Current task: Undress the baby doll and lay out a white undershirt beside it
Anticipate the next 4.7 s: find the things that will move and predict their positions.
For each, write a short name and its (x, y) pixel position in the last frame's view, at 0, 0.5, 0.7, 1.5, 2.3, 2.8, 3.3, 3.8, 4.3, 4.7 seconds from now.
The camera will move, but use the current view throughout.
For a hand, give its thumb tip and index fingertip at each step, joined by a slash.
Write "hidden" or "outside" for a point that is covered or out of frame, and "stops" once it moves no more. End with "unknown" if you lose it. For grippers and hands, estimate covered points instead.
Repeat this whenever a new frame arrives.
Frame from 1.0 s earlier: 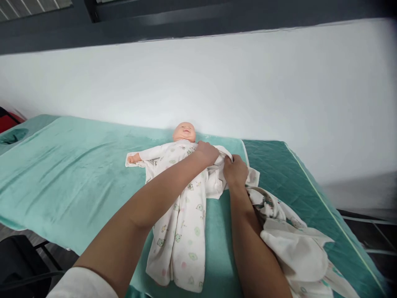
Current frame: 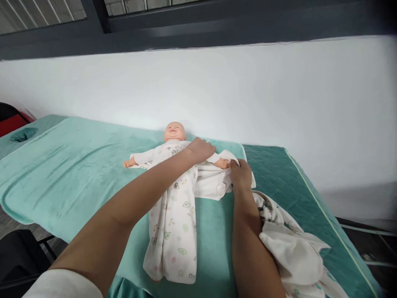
white baby pants with green and pink print: (172, 212) (172, 212) (172, 212) (167, 206) (166, 216) (165, 218) (167, 230) (169, 214) (169, 220) (168, 225)
left hand: (203, 153)/(208, 151) (209, 158)/(215, 152) (210, 161)/(211, 155) (171, 159)/(168, 154) (170, 164)/(168, 166) (161, 164)/(165, 162) (157, 187)/(155, 191) (163, 173)/(161, 175) (160, 191)/(159, 193) (160, 188)/(160, 187)
right hand: (232, 161)/(230, 161) (233, 165)/(234, 152) (226, 167)/(224, 152) (187, 162)/(189, 153) (179, 170)/(188, 173) (191, 185)/(199, 193) (187, 183)/(198, 190) (188, 182)/(196, 175) (190, 183)/(194, 184) (186, 198)/(193, 204)

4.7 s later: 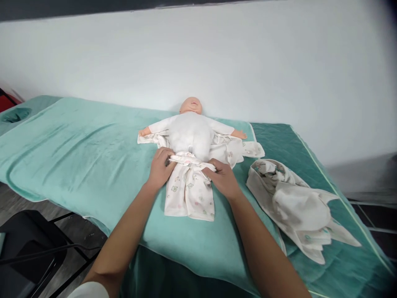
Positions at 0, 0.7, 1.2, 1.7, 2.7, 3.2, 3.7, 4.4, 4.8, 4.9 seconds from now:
baby doll: (190, 134) (190, 134) (190, 134) (190, 134) (190, 134) (190, 134) (190, 134) (188, 139) (188, 133) (179, 128)
white baby pants with green and pink print: (190, 186) (189, 186) (187, 184) (187, 203) (187, 192) (174, 200) (165, 155) (153, 205) stops
left hand: (174, 159)/(174, 158) (174, 173)/(173, 170) (175, 178)/(171, 181) (173, 215)/(162, 212) unknown
right hand: (202, 167)/(208, 173) (201, 172)/(205, 177) (193, 223)/(199, 181) (198, 231)/(198, 212) unknown

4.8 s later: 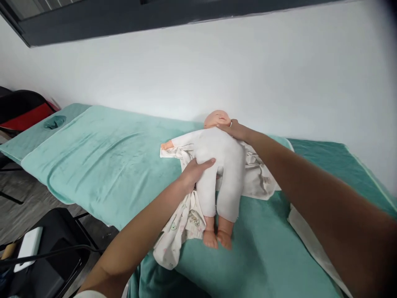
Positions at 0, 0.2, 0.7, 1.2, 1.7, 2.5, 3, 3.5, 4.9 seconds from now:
baby doll: (217, 151) (208, 145) (151, 132) (144, 133) stops
white baby pants with green and pink print: (180, 228) (180, 228) (180, 228) (180, 228) (177, 203) (213, 259) (109, 273) (34, 275) outside
white baby shirt with green print: (251, 174) (251, 174) (251, 174) (251, 174) (219, 174) (232, 234) (68, 283) outside outside
left hand: (223, 161)/(221, 171) (202, 146)/(206, 157) (139, 136)/(144, 142) (134, 140)/(130, 139) (184, 195)/(187, 189) (215, 233)/(213, 200) (111, 230)/(109, 208) (21, 269)/(1, 272) outside
right hand: (216, 126)/(230, 123) (209, 120)/(223, 119) (157, 115)/(172, 111) (187, 121)/(190, 133) (213, 158)/(209, 154) (203, 218)/(196, 201) (129, 249)/(126, 220) (208, 235)/(205, 221) unknown

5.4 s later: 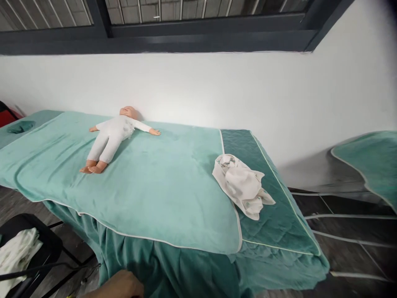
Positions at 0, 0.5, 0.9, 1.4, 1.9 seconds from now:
white undershirt with teal print: (236, 187) (236, 187) (236, 187) (206, 186) (202, 186)
crumpled white garment with teal print: (244, 181) (244, 181) (250, 176) (225, 167) (236, 158)
left hand: outside (181, 252)/(174, 256) (203, 172)/(203, 176) (193, 165)/(196, 162) (184, 168)/(184, 160)

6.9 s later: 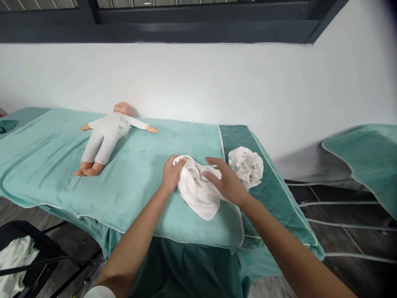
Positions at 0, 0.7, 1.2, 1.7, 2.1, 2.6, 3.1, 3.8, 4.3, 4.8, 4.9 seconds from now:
white undershirt with teal print: (200, 187) (186, 159) (190, 168) (179, 173) (179, 170) (179, 158) (179, 157) (177, 157) (176, 156) (179, 157) (181, 158)
left hand: (187, 157)/(185, 163) (145, 143)/(151, 137) (139, 147)/(137, 151) (165, 164)/(168, 160) (166, 155)/(162, 147) (163, 145)/(164, 135) (167, 141)/(162, 136) (167, 154)/(161, 147) (140, 166)/(143, 161) (142, 153)/(142, 152) (136, 150)/(140, 147)
right hand: (207, 172)/(208, 160) (223, 143)/(215, 139) (244, 146)/(235, 142) (186, 164)/(186, 155) (189, 159)/(195, 149) (192, 149)/(192, 137) (186, 143)/(191, 138) (183, 156)/(189, 148) (185, 181)/(191, 169) (163, 155)/(166, 147) (161, 146)/(165, 140)

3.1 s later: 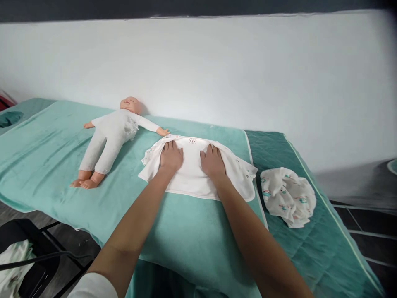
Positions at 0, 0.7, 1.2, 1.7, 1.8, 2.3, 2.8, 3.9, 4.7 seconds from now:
left hand: (181, 148)/(174, 140) (180, 165)/(173, 154) (146, 182)/(150, 175) (150, 162)/(149, 159) (143, 158)/(147, 154) (143, 151)/(149, 146) (161, 161)/(162, 162) (155, 158)/(154, 161) (161, 162)/(163, 161)
right hand: (204, 152)/(210, 145) (200, 169)/(207, 159) (202, 206)/(209, 189) (175, 167)/(179, 156) (173, 155)/(177, 147) (175, 145)/(179, 138) (169, 148)/(172, 141) (169, 151)/(167, 142) (171, 149)/(165, 146)

